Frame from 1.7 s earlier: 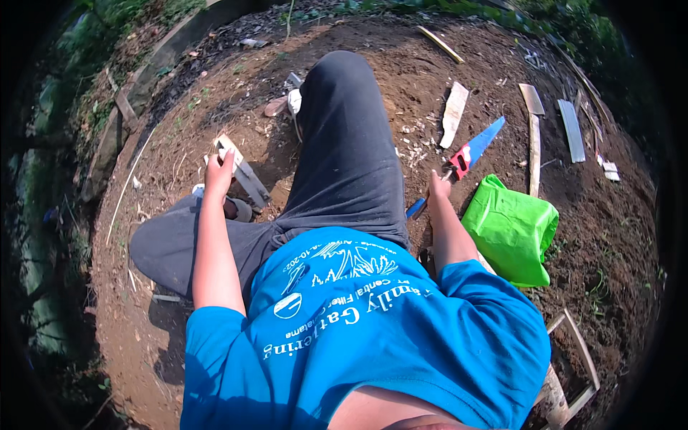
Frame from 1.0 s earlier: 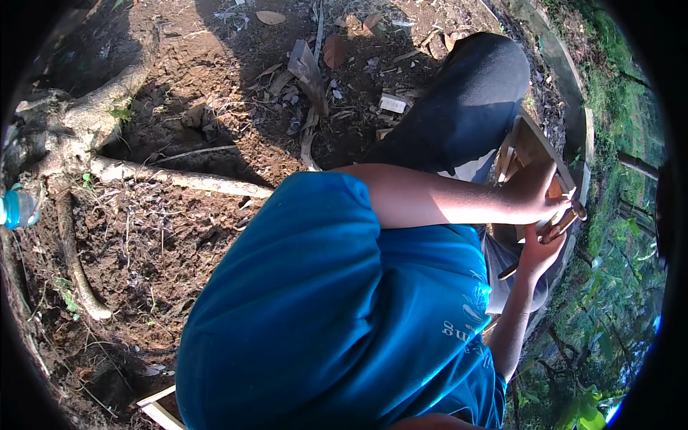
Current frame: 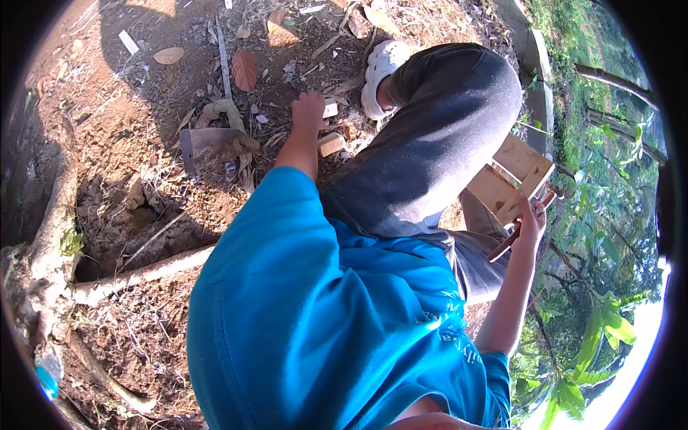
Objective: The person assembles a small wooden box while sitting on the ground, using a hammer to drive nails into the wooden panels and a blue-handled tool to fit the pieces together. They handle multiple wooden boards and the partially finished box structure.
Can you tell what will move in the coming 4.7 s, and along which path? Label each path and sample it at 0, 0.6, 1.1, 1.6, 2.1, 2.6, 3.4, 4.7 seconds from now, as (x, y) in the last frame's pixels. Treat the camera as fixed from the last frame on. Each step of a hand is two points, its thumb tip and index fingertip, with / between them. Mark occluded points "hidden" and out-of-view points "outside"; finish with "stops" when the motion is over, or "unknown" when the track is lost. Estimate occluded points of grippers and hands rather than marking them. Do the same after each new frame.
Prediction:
partly built wooden box: (509, 178) (512, 166) (543, 187) (547, 198) (546, 200) (546, 203) (543, 209) (516, 190)
wooden-handled hammer: (522, 227) (522, 220) (523, 245) (522, 248) (522, 249) (522, 250) (521, 251) (504, 245)
small pale wooden block: (329, 107) (376, 75) (524, 7) (585, 201) (605, 181) (604, 189) (584, 233) hidden
left hand: (319, 119)/(317, 99) (294, 79)/(303, 86) outside (565, 176)/(605, 162) (585, 160)/(613, 146) (591, 169)/(612, 151) (573, 207)/(593, 217) (319, 82)/(300, 78)
right hand: (523, 194)/(532, 204) (525, 198)/(530, 206) (538, 228)/(535, 234) (538, 234)/(535, 236) (536, 235)/(534, 230) (537, 237)/(533, 235) (538, 236)/(532, 239) (517, 225)/(513, 234)

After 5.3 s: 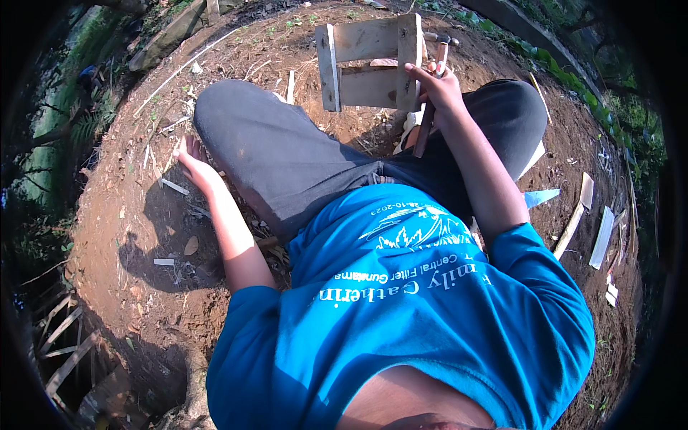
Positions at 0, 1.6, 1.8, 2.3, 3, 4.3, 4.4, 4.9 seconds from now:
partly built wooden box: (369, 63) (350, 56) (332, 57) (321, 61) (318, 62) (329, 19) (337, 28) (354, 26)
wooden-handled hammer: (433, 90) (436, 59) (439, 50) (418, 43) (396, 39) (412, 67) (412, 68) (430, 70)
left hand: (182, 146)/(195, 133) (313, 58)/(321, 49) (292, 62)/(308, 57) (285, 71)/(300, 63) (284, 73)/(306, 67) (307, 33)/(302, 18) (291, 25)/(298, 20) (278, 25)/(285, 19)
right hand: (410, 69)/(428, 74) (416, 32)/(422, 39) (424, 29)/(425, 29) (408, 37)/(405, 23) (406, 44)/(406, 26) (406, 34)/(409, 47) (403, 37)/(407, 49) (431, 39)/(422, 40)

